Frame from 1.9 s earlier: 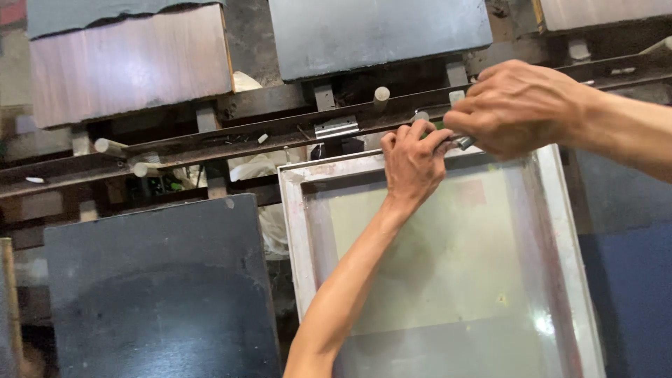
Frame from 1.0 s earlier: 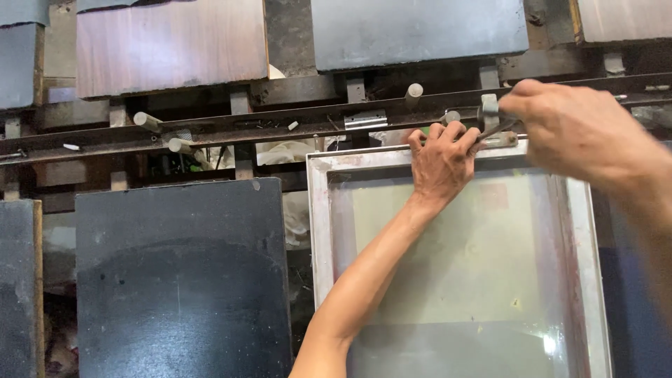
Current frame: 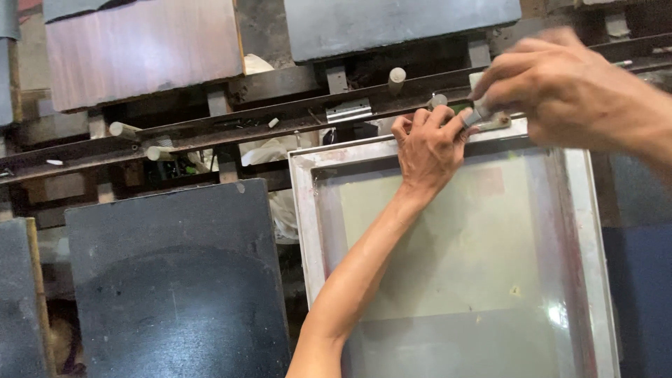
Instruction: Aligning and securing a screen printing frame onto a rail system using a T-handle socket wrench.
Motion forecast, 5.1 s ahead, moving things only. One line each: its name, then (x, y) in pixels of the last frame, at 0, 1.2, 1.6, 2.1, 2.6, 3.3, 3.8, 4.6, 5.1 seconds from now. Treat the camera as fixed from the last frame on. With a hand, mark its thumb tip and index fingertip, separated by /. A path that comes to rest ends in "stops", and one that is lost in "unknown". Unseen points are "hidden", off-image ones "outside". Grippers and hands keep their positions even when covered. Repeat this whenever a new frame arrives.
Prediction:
T-handle socket wrench: (478, 113) (496, 109) (566, 108) (606, 110) (525, 99) (509, 100) (496, 112) (513, 91) (516, 87)
left hand: (471, 124)/(467, 119) (470, 126)/(462, 130) (462, 123)/(470, 126) (456, 128)/(470, 127) (459, 132)/(466, 125) (459, 134)/(465, 125) (469, 127)/(475, 114) (455, 130)/(459, 129) (471, 128)/(468, 130)
right hand: (525, 105)/(499, 109) (552, 99)/(526, 109) (633, 106)/(600, 122) (603, 128)/(596, 132) (550, 98)/(531, 96) (529, 96)/(515, 100) (533, 105)/(490, 113) (488, 107)/(484, 99) (487, 105)/(486, 101)

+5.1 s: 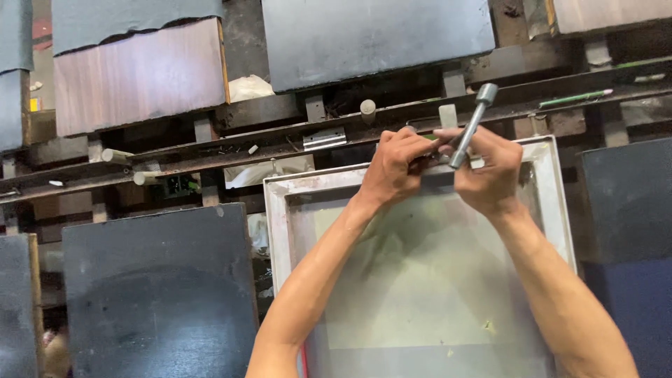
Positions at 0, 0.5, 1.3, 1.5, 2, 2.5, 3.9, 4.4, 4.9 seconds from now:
T-handle socket wrench: (468, 128) (464, 139) (470, 131) (474, 133) (477, 128) (478, 138) (513, 111) (488, 124) (476, 129)
T-shaped metal bracket: (448, 120) (448, 120) (448, 120) (448, 120) (448, 120) (448, 120) (448, 120) (450, 145) (448, 147)
left hand: (435, 163)/(430, 166) (430, 161)/(435, 158) (422, 161)/(437, 137) (435, 159)/(437, 144) (441, 163)/(436, 144) (440, 168)/(441, 141) (445, 166)/(434, 162) (432, 164)/(440, 160) (419, 135)/(419, 136)
right hand: (443, 144)/(439, 141) (439, 145)/(439, 142) (432, 144)/(442, 137) (437, 143)/(436, 131) (437, 143)/(442, 135) (439, 144)/(438, 128) (503, 106)/(497, 96) (468, 131)/(472, 124) (458, 145)/(461, 132)

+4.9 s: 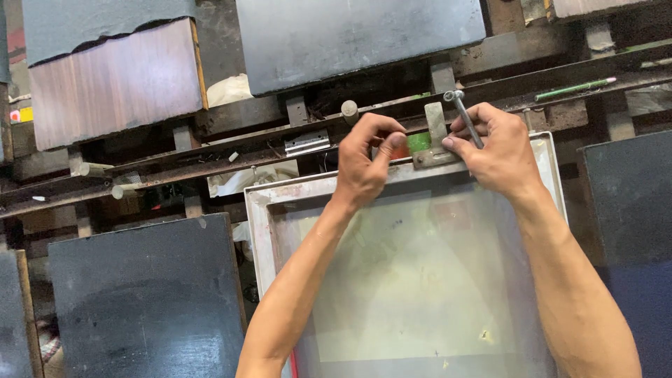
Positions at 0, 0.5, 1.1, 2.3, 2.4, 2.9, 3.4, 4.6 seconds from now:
T-handle socket wrench: (469, 124) (466, 123) (468, 123) (495, 103) (520, 106) (505, 119) (508, 117) (478, 119)
left hand: (405, 135)/(406, 135) (393, 132)/(405, 134) (395, 162)/(399, 166) (420, 167)/(416, 159) stops
right hand: (451, 141)/(454, 127) (451, 138)/(451, 126) (454, 138)/(453, 127) (488, 117)/(481, 117) (500, 113)/(494, 110) (472, 124)/(480, 129) (475, 126)/(476, 112) (451, 132)/(469, 127)

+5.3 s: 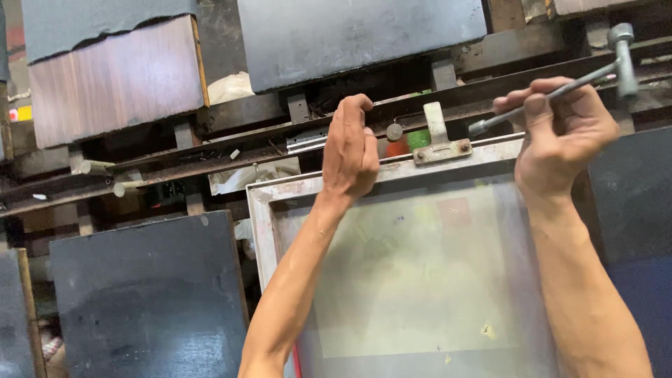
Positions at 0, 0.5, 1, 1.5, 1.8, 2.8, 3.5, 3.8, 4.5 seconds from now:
T-handle socket wrench: (562, 90) (492, 114) (481, 123) (479, 125) (476, 125) (472, 123) (533, 90) (515, 101) (497, 121)
left hand: (368, 138)/(373, 118) (394, 146)/(393, 135) (426, 162)/(422, 149) (429, 162)/(427, 148) (428, 161)/(423, 155) (423, 160)/(418, 151) (431, 163)/(423, 147) (425, 161)/(422, 146) (445, 158)/(429, 122)
right hand: (529, 86)/(529, 88) (468, 141)/(473, 130) (469, 151)/(464, 138) (470, 155)/(465, 140) (465, 149)/(465, 134) (458, 148)/(456, 132) (506, 97)/(510, 84) (482, 109)/(490, 104) (470, 131)/(469, 131)

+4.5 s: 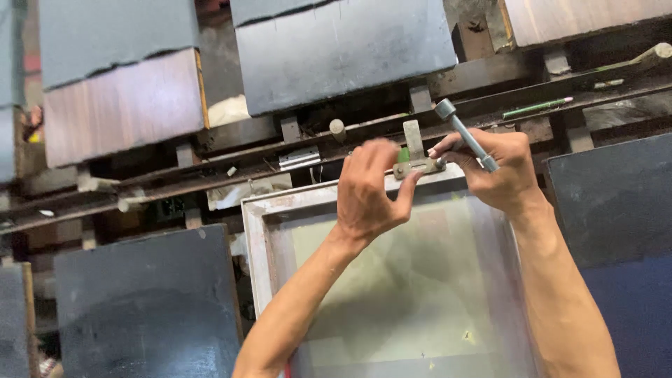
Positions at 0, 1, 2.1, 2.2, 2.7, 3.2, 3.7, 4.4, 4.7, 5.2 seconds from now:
T-handle socket wrench: (462, 140) (466, 115) (445, 141) (444, 140) (444, 135) (455, 130) (455, 128) (264, 187) stops
T-shaped metal bracket: (417, 156) hidden (423, 153) (423, 154) (428, 138) (433, 142) (430, 141) (424, 137) (422, 139) (415, 142)
left hand: (419, 174)/(403, 142) (461, 130)/(446, 127) (403, 172)/(404, 154) (403, 171)/(405, 152) (399, 170)/(394, 153) (406, 174)/(405, 165) (382, 168)/(384, 144) (246, 157)/(262, 184) stops
right hand: (441, 149)/(438, 149) (448, 156)/(440, 151) (441, 164)/(439, 152) (441, 166)/(439, 151) (433, 160)/(442, 147) (433, 163)/(449, 145) (443, 141)/(447, 152) (398, 168)/(408, 170) (402, 167)/(405, 170) (383, 171)/(382, 173)

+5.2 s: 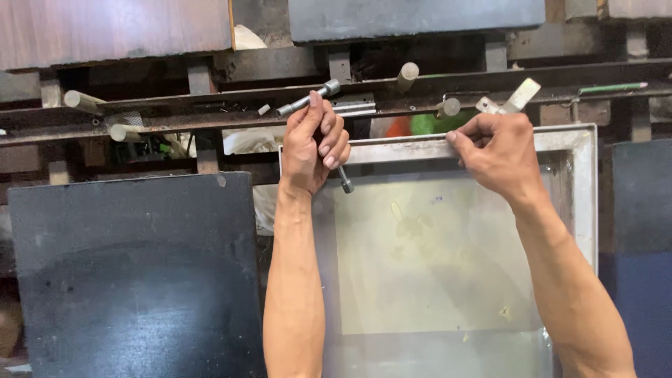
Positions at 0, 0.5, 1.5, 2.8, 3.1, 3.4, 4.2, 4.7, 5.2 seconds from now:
T-handle socket wrench: (326, 134) (320, 136) (323, 135) (323, 136) (323, 135) (323, 133) (316, 132) (319, 133) (265, 145)
left hand: (313, 89)/(324, 131) (308, 91)/(319, 129) (313, 89)/(324, 128) (312, 90)/(323, 129) (314, 88)/(323, 128) (312, 89)/(323, 128) (307, 89)/(318, 128) (309, 89)/(320, 128) (223, 113)/(248, 140)
right hand: (458, 137)/(454, 139) (449, 136)/(451, 142) (451, 134)/(451, 139) (453, 137)/(458, 143) (449, 136)/(452, 145) (450, 136)/(453, 143) (455, 139)/(460, 148) (480, 136)/(486, 140) (516, 122)/(526, 115)

